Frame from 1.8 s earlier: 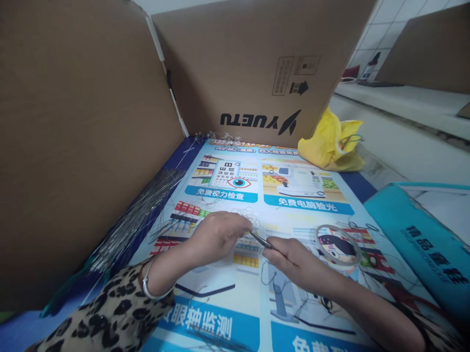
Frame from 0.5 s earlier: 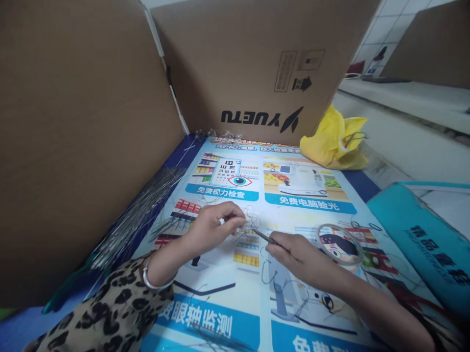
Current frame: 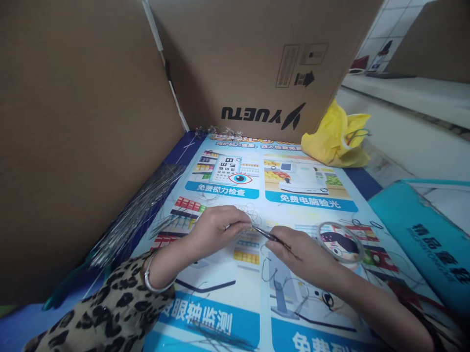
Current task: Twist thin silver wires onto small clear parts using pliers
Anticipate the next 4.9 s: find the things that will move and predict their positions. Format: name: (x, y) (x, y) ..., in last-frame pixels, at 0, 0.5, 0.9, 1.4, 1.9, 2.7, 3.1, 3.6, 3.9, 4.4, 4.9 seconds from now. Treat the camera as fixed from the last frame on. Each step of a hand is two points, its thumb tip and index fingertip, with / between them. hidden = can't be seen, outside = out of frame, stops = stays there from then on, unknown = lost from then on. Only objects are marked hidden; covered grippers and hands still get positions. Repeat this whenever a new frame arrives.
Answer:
dark needle-nose pliers: (267, 235) (264, 240) (267, 235) (274, 220) stops
left hand: (248, 224)/(250, 225) (249, 228)/(254, 230) (246, 224)/(254, 221) (230, 203)/(237, 201) (228, 218)/(248, 214) (234, 216)/(245, 218) (232, 216)/(241, 218) (234, 216)/(239, 218) (230, 220)/(236, 219) stops
right hand: (266, 241)/(273, 249) (265, 247)/(270, 250) (267, 239)/(273, 242) (274, 226)/(281, 229) stops

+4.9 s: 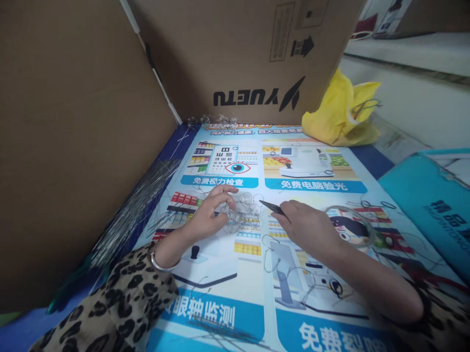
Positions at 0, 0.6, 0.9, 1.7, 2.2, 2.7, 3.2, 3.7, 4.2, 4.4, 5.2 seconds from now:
dark needle-nose pliers: (275, 208) (274, 209) (274, 209) (273, 209) (273, 210) (273, 210) (273, 210) (275, 212) (277, 212) (278, 213) (275, 220)
cluster of looped silver wire: (244, 209) (247, 214) (247, 214) (247, 214) (248, 215) (249, 214) (248, 214) (244, 211) (234, 211) stops
left hand: (225, 214)/(234, 212) (249, 232)/(247, 216) (248, 226)/(248, 219) (238, 219)/(245, 220) (240, 222)/(245, 223) (241, 223)/(247, 225) (240, 223)/(247, 219) (229, 217)/(237, 213) (219, 203)/(223, 201) (217, 200)/(221, 199) (223, 208)/(232, 206)
right hand: (275, 213)/(285, 215) (275, 214)/(284, 215) (274, 213)/(283, 215) (274, 214)/(283, 216) (274, 214)/(283, 216) (274, 215)/(284, 216) (274, 215)/(283, 216) (275, 216)/(285, 218) (276, 218)/(287, 221) (275, 218)/(287, 221) (274, 226)/(285, 229)

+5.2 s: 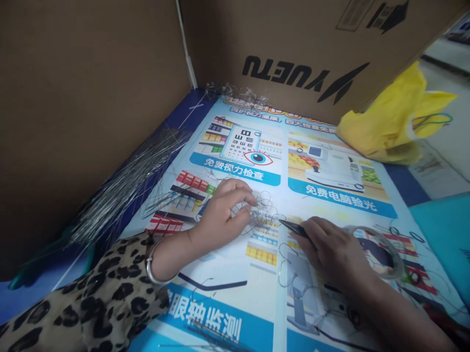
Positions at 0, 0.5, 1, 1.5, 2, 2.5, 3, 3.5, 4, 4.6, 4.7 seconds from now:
left hand: (245, 206)/(258, 206) (241, 205)/(255, 208) (252, 215)/(262, 208) (257, 229)/(267, 225) (261, 247)/(274, 231) (265, 258)/(277, 236) (262, 258)/(274, 241) (261, 258)/(269, 252) (263, 262)/(274, 246) (229, 196)/(247, 201) (227, 197)/(245, 203)

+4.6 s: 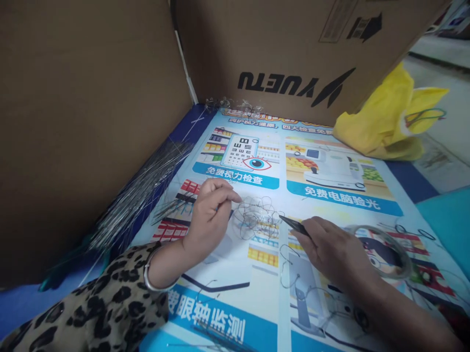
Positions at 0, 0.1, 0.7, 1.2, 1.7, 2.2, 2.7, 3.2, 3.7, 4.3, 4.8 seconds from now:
left hand: (228, 200)/(244, 204) (226, 201)/(243, 206) (236, 208)/(254, 211) (244, 211)/(258, 211) (242, 213)/(253, 214) (236, 213)/(249, 214) (236, 213)/(245, 217) (239, 217)/(254, 212) (242, 221)/(253, 223) (243, 223)/(251, 223) (243, 221)/(250, 221)

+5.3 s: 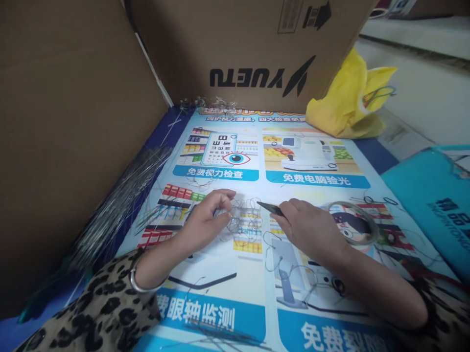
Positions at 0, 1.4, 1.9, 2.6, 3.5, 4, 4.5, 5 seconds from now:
dark needle-nose pliers: (273, 209) (274, 212) (274, 212) (269, 203) (272, 217) (271, 219) stops
cluster of looped silver wire: (243, 216) (242, 218) (241, 220) (245, 223) (247, 225) (249, 231) stops
left hand: (230, 214)/(229, 213) (228, 216)/(228, 215) (228, 219)/(229, 216) (229, 226)/(232, 224) (231, 223)/(233, 225) (232, 228)/(235, 230) stops
right hand: (275, 215)/(285, 216) (275, 218)/(285, 220) (275, 218)/(286, 220) (264, 208)/(279, 219) (273, 224)/(282, 225) (281, 227)/(287, 229) (278, 228)/(285, 230) (275, 227)/(285, 228)

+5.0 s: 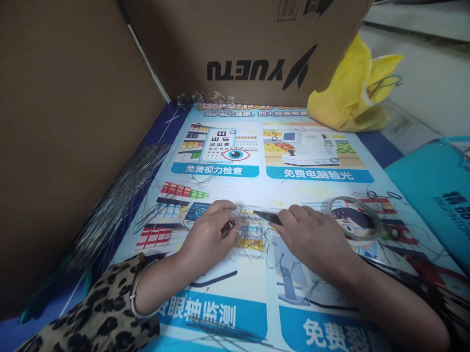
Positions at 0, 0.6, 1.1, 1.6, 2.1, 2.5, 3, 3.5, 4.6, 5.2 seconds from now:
dark needle-nose pliers: (270, 217) (273, 215) (269, 205) (270, 206) (268, 207) (267, 207) (271, 207) (273, 208) (271, 208) (278, 212)
right hand: (276, 224)/(286, 225) (276, 220)/(286, 222) (264, 211)/(275, 221) (265, 212)/(278, 221) (263, 213)/(277, 224) (262, 213)/(277, 225) (266, 214)/(279, 224) (267, 213)/(281, 224) (267, 214)/(278, 223) (272, 217)/(281, 226)

